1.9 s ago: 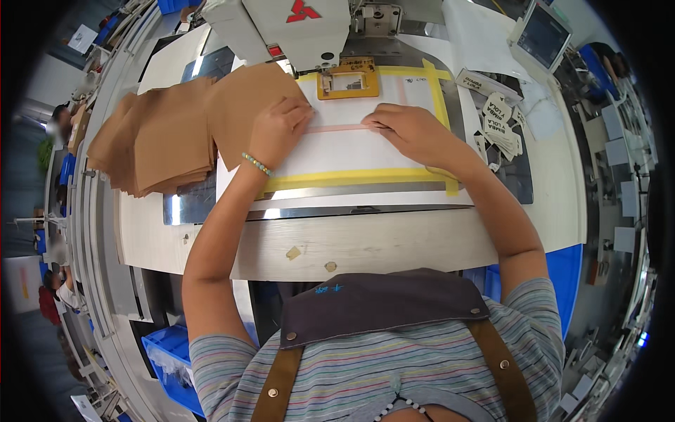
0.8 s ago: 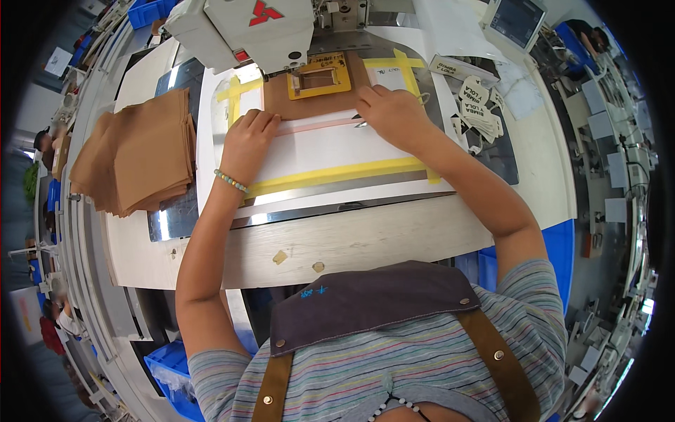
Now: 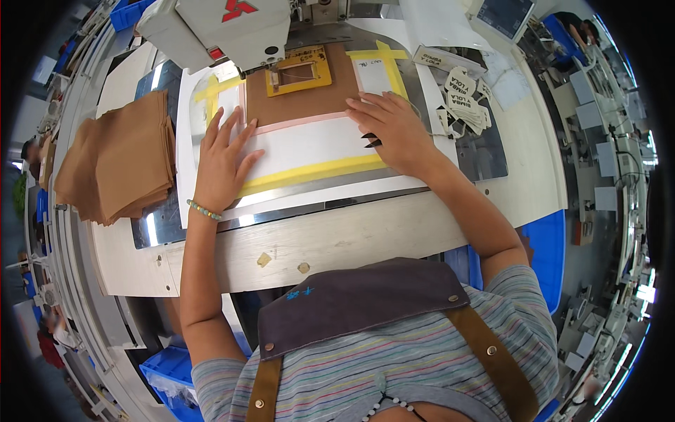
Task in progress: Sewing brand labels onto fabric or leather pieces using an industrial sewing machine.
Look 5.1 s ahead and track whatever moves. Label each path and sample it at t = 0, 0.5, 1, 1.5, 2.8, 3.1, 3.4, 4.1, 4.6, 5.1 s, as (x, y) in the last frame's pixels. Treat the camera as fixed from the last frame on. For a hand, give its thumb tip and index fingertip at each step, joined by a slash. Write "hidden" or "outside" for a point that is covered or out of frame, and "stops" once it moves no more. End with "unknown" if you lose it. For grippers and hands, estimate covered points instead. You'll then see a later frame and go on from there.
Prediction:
white brand label: hidden hidden hidden hidden (454, 113) (428, 94) (331, 105) (297, 94) (299, 81) (297, 79)
black thread snips: (373, 140) (376, 140) (374, 137) (372, 143) (458, 108) (459, 87) (378, 82) (342, 80) (312, 59) (308, 61)
left hand: (256, 151)/(254, 123) (258, 155)/(251, 122) (262, 159)/(251, 122) (259, 160)/(252, 126) (251, 155)/(247, 126) (259, 147)/(258, 112) (307, 107)/(316, 91) (295, 113)/(295, 110) (277, 107)/(278, 90) (289, 114)/(291, 85)
right hand: (368, 134)/(352, 113) (371, 134)/(356, 113) (370, 131)/(357, 108) (373, 135)/(356, 116) (446, 116)/(454, 114) (425, 97)/(428, 93) (342, 100)/(345, 96) (306, 90)/(306, 90) (298, 76)/(296, 73) (301, 71)/(301, 68)

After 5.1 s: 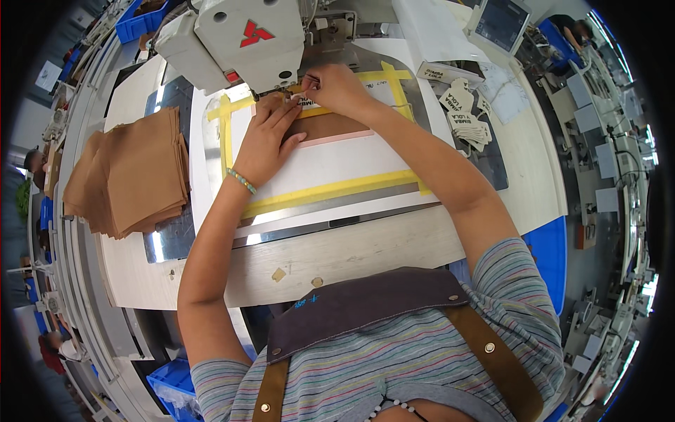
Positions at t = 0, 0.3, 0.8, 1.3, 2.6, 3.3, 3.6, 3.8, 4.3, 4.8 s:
black thread snips: (315, 82) hidden hidden hidden hidden (368, 116) stops
left hand: (299, 134)/(300, 107) (295, 129)/(297, 108) (275, 124)/(274, 110) (275, 131)/(275, 110) (271, 121)/(273, 101) (270, 121)/(274, 108) (280, 127)/(282, 108) (283, 128)/(283, 109) (281, 128)/(283, 111) (277, 112)/(281, 97)
right hand: (309, 92)/(309, 89) (326, 101)/(308, 99) (324, 112)/(302, 108) (329, 112)/(298, 109) (363, 96)/(339, 86) (364, 110)/(348, 105) (364, 111)/(350, 106) (361, 116)/(347, 111) stops

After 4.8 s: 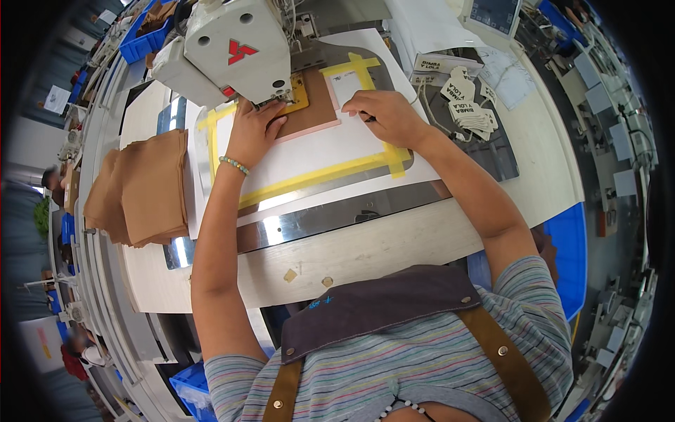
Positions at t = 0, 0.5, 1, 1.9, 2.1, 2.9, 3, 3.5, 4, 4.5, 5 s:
brown fabric piece: (292, 108) (292, 108) (292, 108) (305, 130) (307, 137) (292, 173) (263, 190) (223, 203) (184, 245) (211, 334) hidden
white brand label: (285, 110) (285, 110) (285, 110) (301, 119) (303, 125) (299, 175) (257, 179) (215, 194) (177, 246) (217, 330) hidden
black thread snips: (368, 117) (368, 115) (356, 115) (334, 117) (316, 119) (337, 108) (336, 105) (271, 138) (303, 129) (377, 85) (368, 104)
left hand: (280, 118)/(283, 103) (240, 120)/(229, 107) (271, 120)/(256, 120) (282, 133)/(268, 141) (294, 149)/(277, 153) (311, 199)/(307, 195) (251, 200)/(246, 199) (191, 219)/(188, 208) (153, 272)/(151, 260) (220, 346)/(223, 345) (175, 242)/(164, 233)
right hand: (364, 116)/(349, 111) (359, 113)/(338, 102) (359, 107)/(342, 97) (338, 121)/(325, 114) (325, 124)/(313, 120) (330, 116)/(328, 105) (328, 115)/(327, 99) (279, 145)/(278, 140) (298, 137)/(299, 126) (372, 94)/(368, 90) (364, 115)/(359, 107)

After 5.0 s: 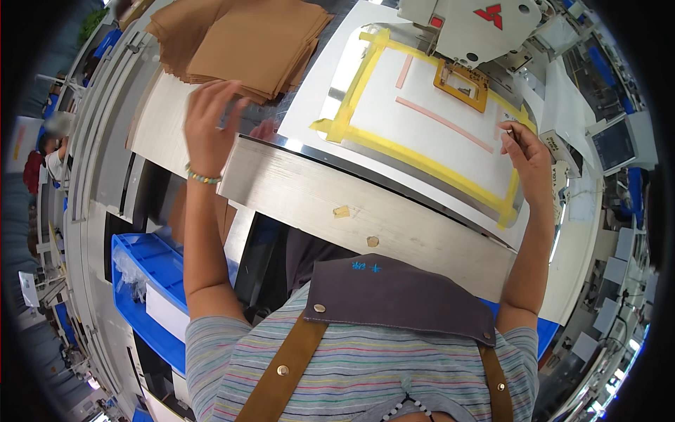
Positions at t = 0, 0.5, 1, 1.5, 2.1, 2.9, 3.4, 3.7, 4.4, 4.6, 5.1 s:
brown fabric piece: (251, 40) (252, 36) (265, 38) (358, 64) (364, 59) (407, 73) (448, 92) stops
black thread snips: (510, 133) (505, 145) (505, 143) (461, 123) (424, 128) (435, 147) (465, 163) (474, 171) stops
left hand: (240, 100)/(238, 82) (258, 81)/(258, 76) (316, 44)/(320, 47) (419, 104)/(430, 91) (352, 116)/(370, 89) (399, 130)/(415, 103) (424, 141)/(445, 113) (411, 132)/(428, 107) (394, 124)/(410, 99) (388, 118)/(403, 92) (385, 117)/(403, 99)
right hand: (503, 138)/(500, 128) (499, 147)/(496, 139) (491, 143)/(489, 135) (449, 129)/(453, 112) (434, 123)/(427, 101) (447, 142)/(438, 115) (473, 165)/(478, 138) (478, 168)/(481, 140) (480, 170)/(483, 149) stops

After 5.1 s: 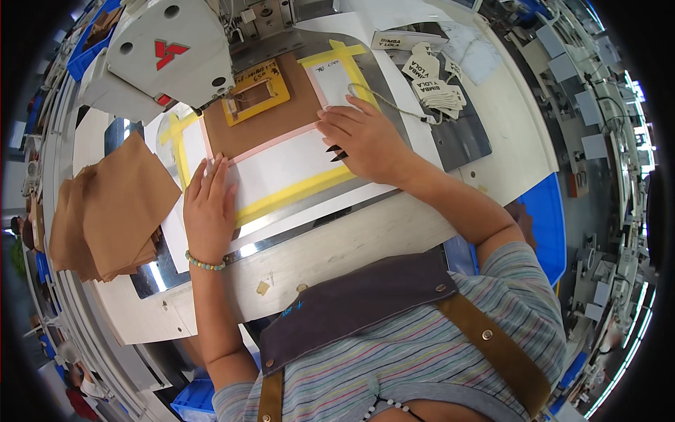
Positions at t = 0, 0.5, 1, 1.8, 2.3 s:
white brand label: hidden hidden (421, 67) (307, 120) (281, 129)
black thread snips: (339, 153) (334, 151) (427, 66) (332, 155) (314, 99)
left hand: (228, 187)/(224, 160) (226, 187)/(221, 158) (225, 187)/(223, 160) (279, 123)/(303, 122) (261, 132)/(273, 127)
right hand: (334, 145)/(320, 127) (336, 144)/(318, 124) (417, 70)/(426, 63) (332, 133)/(326, 127) (292, 115)/(292, 113)

